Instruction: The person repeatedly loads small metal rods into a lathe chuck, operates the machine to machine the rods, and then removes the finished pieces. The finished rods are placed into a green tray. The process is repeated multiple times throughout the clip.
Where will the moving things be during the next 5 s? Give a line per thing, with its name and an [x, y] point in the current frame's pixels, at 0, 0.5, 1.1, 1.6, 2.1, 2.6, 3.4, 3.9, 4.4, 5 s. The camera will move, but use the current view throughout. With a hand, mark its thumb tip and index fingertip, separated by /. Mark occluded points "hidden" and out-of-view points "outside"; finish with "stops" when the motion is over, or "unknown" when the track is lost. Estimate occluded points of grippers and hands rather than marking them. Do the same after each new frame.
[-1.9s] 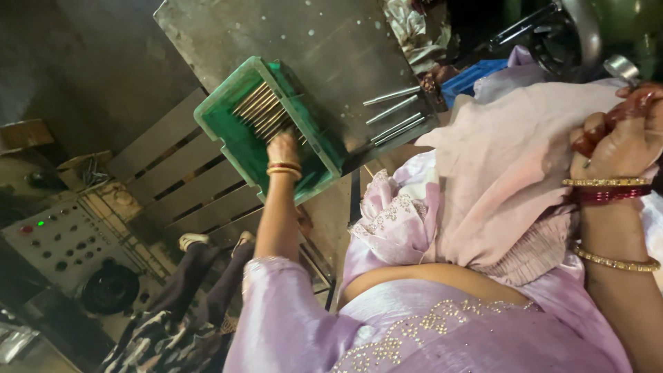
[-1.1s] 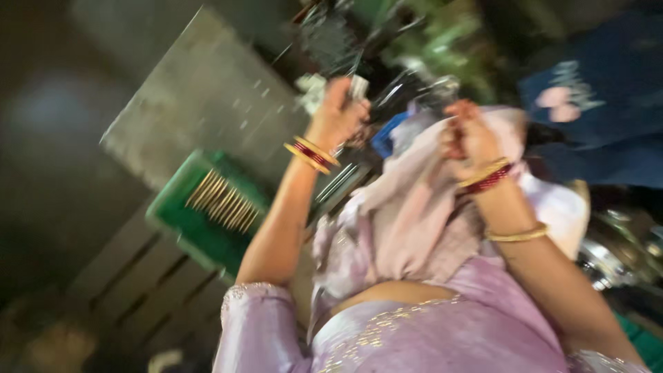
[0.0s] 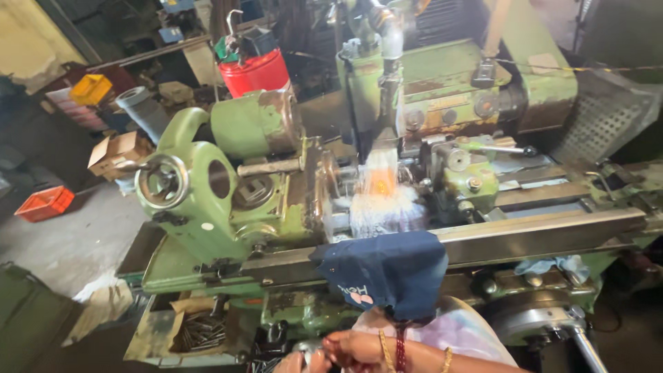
steel drive dog clamp: [308, 348] hidden hidden hidden hidden [366, 152] [371, 167] [371, 165] [373, 165] [365, 175]
small steel hex key: hidden hidden [485, 304] [481, 307] [482, 308] [530, 133] hidden hidden hidden hidden
left hand: [311, 335]/[304, 323] [308, 335]/[300, 328] [304, 342]/[293, 344] [317, 325]/[306, 333] [347, 299]/[335, 310] [378, 142]/[380, 153] [370, 160]/[372, 169] [374, 162]/[377, 172] [377, 161]/[378, 170] [366, 166]/[368, 179]
right hand: [326, 345]/[329, 353] [344, 343]/[344, 353] [479, 308]/[475, 310] [478, 313]/[475, 318] [477, 313]/[475, 317] [537, 132]/[533, 129] [533, 166]/[530, 158] [533, 164]/[531, 158] [536, 164]/[535, 157] [539, 164]/[539, 158]

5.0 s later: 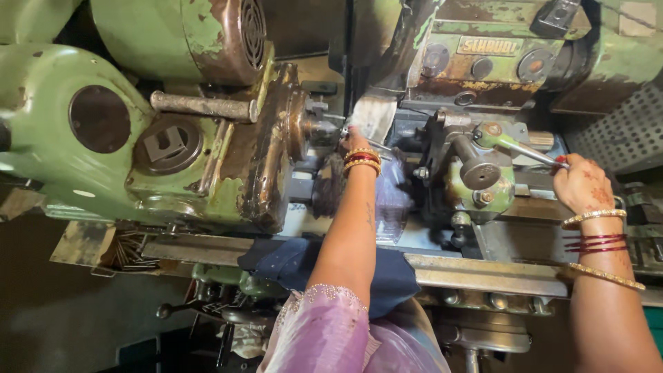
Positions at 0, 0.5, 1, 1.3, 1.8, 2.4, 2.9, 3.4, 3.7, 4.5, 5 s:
U-shaped steel snap gauge: [164, 143] [164, 143] [164, 143] [164, 143] [164, 143] [187, 129] [181, 343] [208, 336] [209, 361] [208, 372] [216, 367]
steel drive dog clamp: hidden hidden hidden hidden [152, 288] outside [147, 325] [145, 333] [175, 328] [172, 349] [190, 341]
small steel hex key: hidden hidden hidden hidden hidden hidden [235, 332] [257, 325] [257, 350] [253, 365] [267, 354]
small steel rod: [373, 144] [370, 133] [369, 130] [369, 130] [369, 130] hidden hidden hidden hidden hidden hidden
small steel rod: [381, 141] [378, 146] [303, 209] [248, 254] [133, 351] outside outside outside outside outside outside
left hand: [350, 113]/[349, 129] [346, 112]/[357, 116] [367, 111]/[368, 118] [397, 142]/[391, 142] [158, 295]/[166, 290] outside [148, 335]/[169, 326] [145, 339]/[164, 333] [176, 333]/[195, 327] [180, 350]/[203, 352] [179, 343]/[204, 353]
right hand: [563, 168]/[565, 159] [542, 193]/[549, 185] [654, 287]/outside [526, 293]/[528, 284] [546, 262]/[560, 258] [197, 146]/[206, 150] [222, 327]/[199, 326] [233, 321]/[221, 317] [242, 349]/[225, 346] [245, 354]/[222, 346] [256, 343]/[233, 345]

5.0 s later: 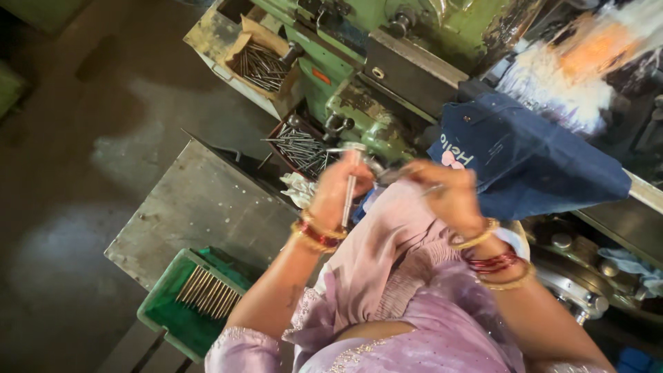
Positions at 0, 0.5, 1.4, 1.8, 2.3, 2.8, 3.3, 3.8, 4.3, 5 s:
U-shaped steel snap gauge: [396, 172] [380, 196] [464, 125] outside stops
steel drive dog clamp: [353, 148] [350, 134] [264, 173] [283, 191] [345, 173] [357, 198] [468, 150] hidden hidden hidden
small steel hex key: [433, 189] [414, 218] [488, 154] [417, 162] [356, 169] [397, 185] [443, 203] [494, 224] hidden hidden
small steel rod: [349, 192] [357, 178] [274, 209] [278, 200] [341, 179] [291, 210] [250, 236] [216, 258] [240, 303] hidden
left hand: [342, 145]/[356, 165] [345, 142]/[359, 154] [272, 173]/[270, 190] [294, 193]/[278, 195] [351, 170]/[342, 157] [355, 201]/[351, 193] [300, 224]/[295, 212] [237, 253]/[237, 247] [258, 303]/[258, 300] [236, 194]/[224, 182]
right hand: [423, 176]/[408, 165] [403, 199]/[393, 186] [481, 140]/[471, 121] outside [366, 164]/[361, 169] [374, 186]/[371, 197] [480, 168]/[481, 170] [490, 195]/[486, 196] [487, 183]/[489, 179] [443, 171]/[444, 175]

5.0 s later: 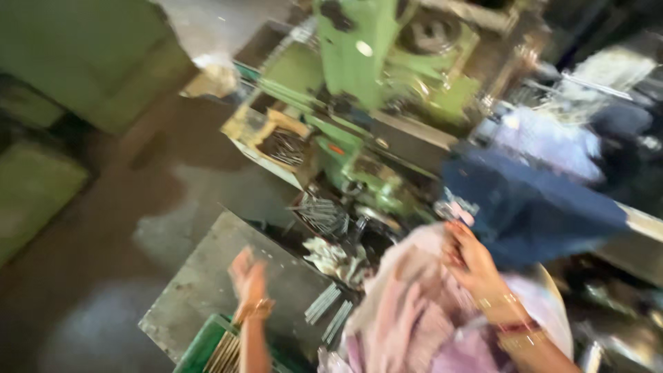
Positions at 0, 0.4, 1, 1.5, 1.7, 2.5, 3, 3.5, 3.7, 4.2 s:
steel drive dog clamp: hidden [565, 81] [565, 81] [565, 81] [565, 81] [546, 82] hidden hidden hidden hidden
steel drive dog clamp: hidden [455, 213] [493, 256] [536, 264] [616, 104] [594, 74] [575, 83] [572, 81] [571, 81] [566, 82]
small steel hex key: hidden [455, 238] hidden hidden hidden hidden hidden outside hidden hidden
small steel rod: [590, 85] [590, 85] [590, 85] [590, 85] [590, 85] [596, 100] hidden hidden hidden [571, 114]
small steel rod: hidden [437, 244] hidden hidden hidden [601, 101] [589, 112] [586, 103] [591, 98] [588, 97]
left hand: [262, 260]/[252, 249] [447, 232]/[447, 204] [492, 264]/[493, 240] [564, 269]/[525, 257] [604, 114]/[559, 146] [578, 69]/[571, 74] [567, 81]/[563, 99] [563, 76]/[558, 94] [560, 69]/[561, 77] [555, 71]/[561, 79]
right hand: [452, 226]/[453, 229] [458, 230]/[453, 235] [484, 250]/[481, 264] [533, 265]/[517, 274] outside outside outside outside outside outside

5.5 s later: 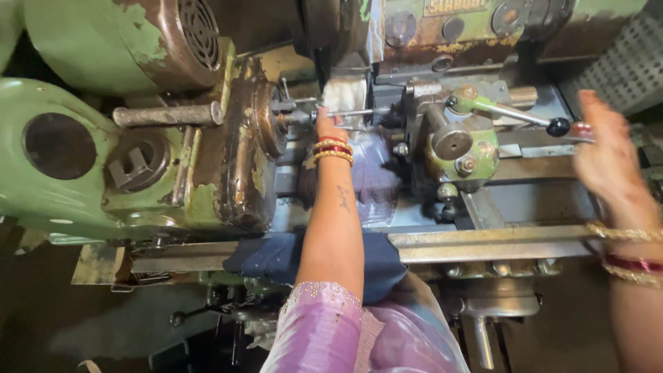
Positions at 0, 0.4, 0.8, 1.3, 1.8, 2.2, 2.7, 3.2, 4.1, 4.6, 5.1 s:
steel drive dog clamp: hidden [326, 141] [316, 146] outside outside outside outside [257, 333] [270, 304] [262, 319] [258, 304]
small steel hex key: [580, 139] [576, 225] [573, 288] [413, 322] [234, 359] [243, 351] hidden hidden [318, 351] [307, 341] [298, 332]
small steel rod: [348, 127] [339, 135] [325, 146] [264, 269] outside outside outside outside outside outside hidden
left hand: [315, 93]/[321, 97] [368, 125]/[359, 125] [327, 159]/[305, 140] [193, 367]/[176, 372] outside [221, 372]/[205, 372] outside outside outside outside outside

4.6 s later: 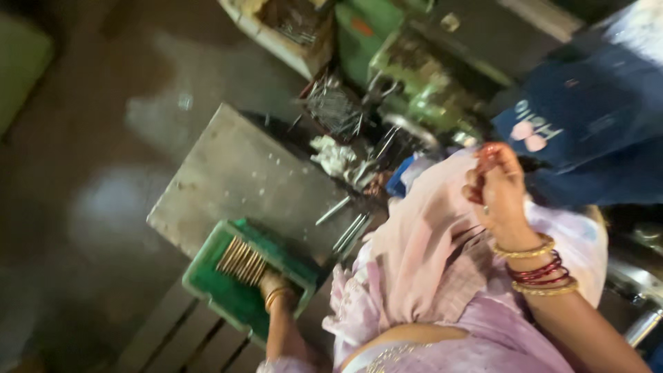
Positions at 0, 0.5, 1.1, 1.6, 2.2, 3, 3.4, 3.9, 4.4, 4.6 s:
steel drive dog clamp: [466, 140] [468, 123] [521, 140] [520, 195] [527, 229] outside outside outside outside outside
small steel hex key: [487, 190] [478, 176] [512, 162] [533, 207] [523, 214] hidden hidden hidden hidden hidden
small steel rod: hidden [334, 138] [488, 182] [500, 176] [495, 190] outside outside outside outside outside
left hand: [279, 267]/[278, 266] [344, 152]/[345, 147] [522, 158]/[531, 132] [533, 222]/[540, 201] [533, 226]/[521, 218] outside outside outside outside outside
right hand: [486, 152]/[485, 157] [485, 139]/[475, 148] [524, 158]/[518, 163] [542, 200]/[533, 215] [528, 213]/[513, 222] outside outside outside stops

